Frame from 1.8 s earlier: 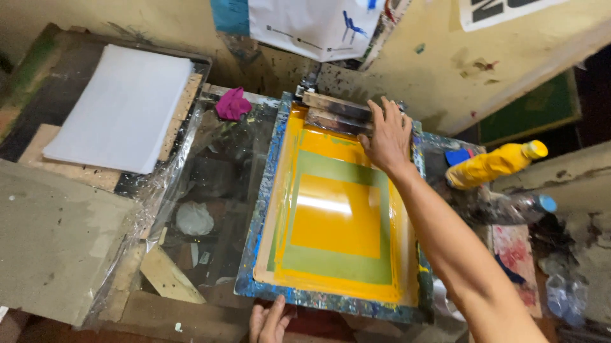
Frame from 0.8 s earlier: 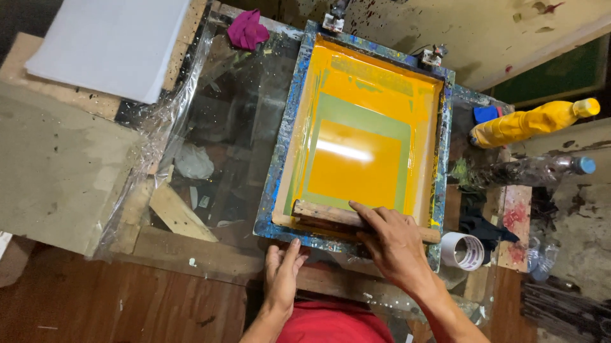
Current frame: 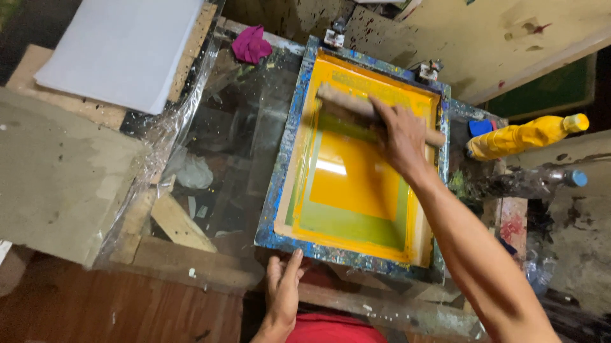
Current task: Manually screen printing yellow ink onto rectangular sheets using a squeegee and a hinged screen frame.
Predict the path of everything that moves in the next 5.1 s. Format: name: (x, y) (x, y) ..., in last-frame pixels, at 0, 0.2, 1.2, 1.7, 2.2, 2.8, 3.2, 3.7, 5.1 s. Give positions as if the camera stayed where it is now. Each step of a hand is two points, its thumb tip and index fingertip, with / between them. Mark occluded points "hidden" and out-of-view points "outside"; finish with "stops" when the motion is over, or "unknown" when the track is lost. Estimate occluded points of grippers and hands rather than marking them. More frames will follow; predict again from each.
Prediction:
wooden squeegee: (380, 116) (375, 186) (370, 139) (385, 155) (547, 129) (608, 64) (445, 207) (388, 105) (362, 213)
blue hinged screen frame with yellow-inked mesh: (361, 162) (361, 162) (361, 162) (361, 162) (409, 120) (425, 98) (388, 145) (362, 163) (359, 153)
left hand: (296, 253)/(294, 258) (295, 253)/(292, 263) (295, 257)/(288, 261) (295, 255)/(291, 266) (324, 226)/(306, 195) (313, 230)/(297, 218) (339, 270)/(318, 248) (308, 267)/(282, 273) (297, 251)/(284, 259)
right hand: (374, 125)/(371, 97) (372, 196)/(368, 166) (365, 155)/(361, 122) (386, 162)/(389, 154) (558, 144)/(592, 136) (581, 94)/outside (469, 218)/(475, 202) (381, 112)/(383, 98) (359, 230)/(350, 196)

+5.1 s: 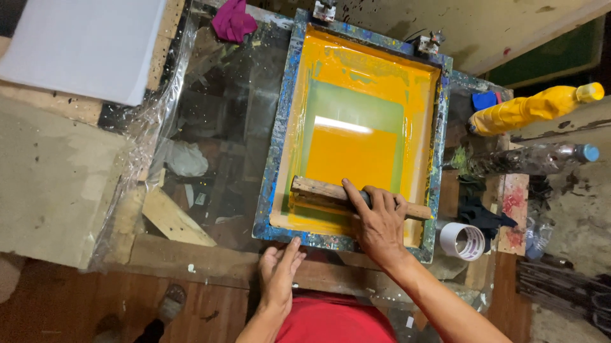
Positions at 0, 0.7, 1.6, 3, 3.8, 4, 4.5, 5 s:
wooden squeegee: (360, 200) (369, 95) (595, 62) hidden (468, 139) (422, 215) (395, 84) (377, 106)
blue hinged screen frame with yellow-inked mesh: (356, 136) (356, 136) (436, 91) hidden (359, 114) (367, 139) (367, 142) (363, 133)
clear plastic sheet with yellow print: (381, 184) (381, 184) (381, 184) (332, 166) (74, 235) (100, 259) hidden hidden
left hand: (295, 241)/(283, 249) (297, 242)/(291, 251) (324, 218)/(302, 187) (257, 206)/(256, 204) (173, 261)/(142, 232) (330, 272)/(308, 239) (313, 255)/(298, 238) (312, 253)/(301, 249)
right hand: (358, 217)/(347, 183) (357, 110)/(358, 74) (599, 106)/outside unknown

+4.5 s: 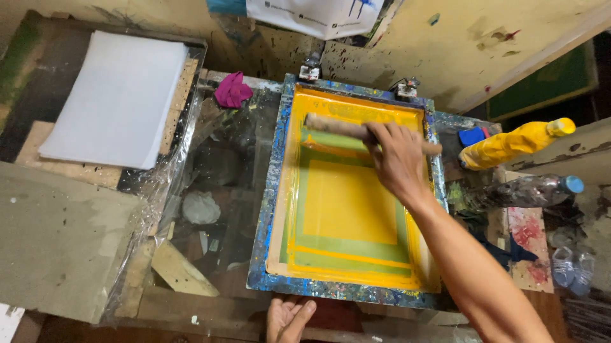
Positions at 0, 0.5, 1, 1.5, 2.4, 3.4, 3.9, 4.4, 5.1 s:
wooden squeegee: (372, 136) (360, 155) (362, 270) (363, 183) (351, 239) (353, 148) (435, 203) (540, 79) (553, 102)
blue hinged screen frame with yellow-inked mesh: (355, 189) (349, 181) (347, 184) (344, 181) (340, 181) (340, 181) (366, 165) (388, 130) (382, 135)
left hand: (312, 304)/(298, 286) (310, 302)/(299, 298) (310, 305)/(299, 284) (309, 302)/(288, 308) (296, 288)/(290, 302) (299, 292)/(294, 300) (325, 318)/(317, 294) outside (299, 269)/(285, 259)
right hand: (368, 142)/(367, 128) (357, 162)/(352, 149) (373, 286)/(357, 258) (367, 190)/(355, 171) (361, 253)/(338, 222) (348, 163)/(345, 131) (466, 216)/(476, 196) (525, 97)/(525, 86) (512, 103)/(552, 89)

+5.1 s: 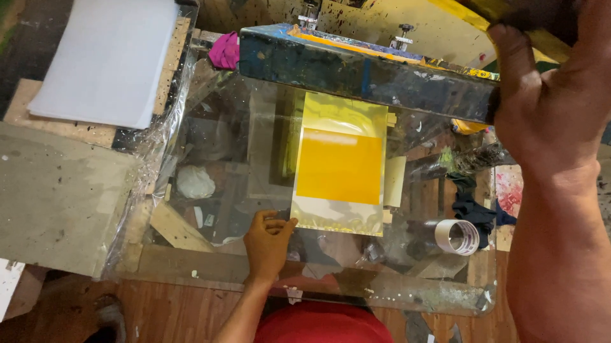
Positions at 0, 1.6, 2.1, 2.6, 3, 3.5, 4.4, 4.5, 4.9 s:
wooden squeegee: (539, 19) hidden hidden (404, 142) (385, 161) (361, 66) (357, 132) (357, 167) (358, 223)
blue hinged screen frame with yellow-inked mesh: (377, 69) hidden hidden (358, 121) (351, 140) (349, 153) (347, 140) stops
clear plastic sheet with yellow print: (339, 167) (233, 185) (80, 201) (72, 202) stops
left hand: (295, 221)/(281, 214) (167, 222)/(164, 218) outside (214, 255)/(203, 224) (306, 258)/(286, 258) (299, 260)/(282, 266) (298, 257)/(281, 267) (297, 256)/(279, 265) (298, 256)/(283, 258)

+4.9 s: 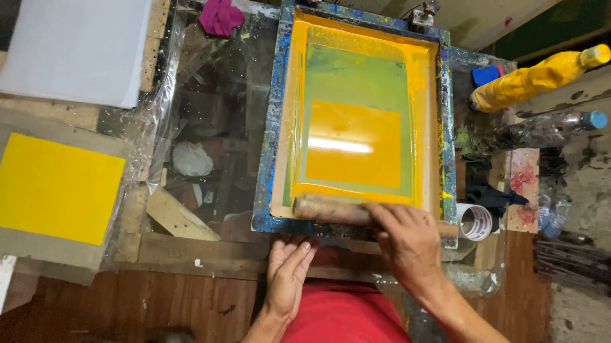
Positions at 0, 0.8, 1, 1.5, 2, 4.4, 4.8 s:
wooden squeegee: (372, 216) (371, 83) (364, 179) (361, 179) (365, 92) hidden (538, 13)
blue hinged screen frame with yellow-inked mesh: (358, 119) (354, 123) (354, 123) (354, 123) (354, 123) hidden (422, 66)
clear plastic sheet with yellow print: hidden hidden hidden hidden hidden (298, 174) (200, 197)
left hand: (307, 249)/(290, 251) (294, 235)/(292, 247) (294, 232)/(289, 244) (295, 231)/(291, 242) (296, 235)/(290, 241) (232, 218)/(227, 216) (134, 263)/(127, 263)
right hand: (383, 236)/(366, 205) (368, 99)/(365, 81) (374, 196)/(356, 164) (363, 199)/(349, 162) (357, 109)/(355, 74) unknown

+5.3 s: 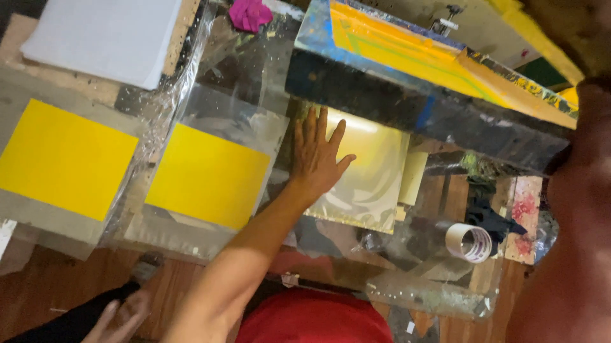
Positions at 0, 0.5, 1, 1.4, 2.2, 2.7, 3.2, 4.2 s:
wooden squeegee: (559, 33) (544, 36) (477, 168) (408, 115) (376, 210) (378, 196) (383, 111) (379, 108)
blue hinged screen frame with yellow-inked mesh: (434, 81) (424, 89) (407, 103) (373, 135) (371, 135) (372, 134) (368, 130) (368, 130)
left hand: (355, 156)/(342, 120) (353, 147)/(333, 144) (360, 245)/(327, 195) (311, 257)/(286, 257) (311, 247)/(299, 242) (313, 245)/(288, 251) (303, 236)/(295, 241) (303, 230)/(297, 233)
right hand: (570, 102)/(557, 78) (572, 106)/(567, 117) (512, 183)/(527, 168) (407, 122)/(411, 106) (384, 224)/(370, 194) (385, 208)/(373, 183) (377, 120)/(379, 110) (372, 125)/(370, 89)

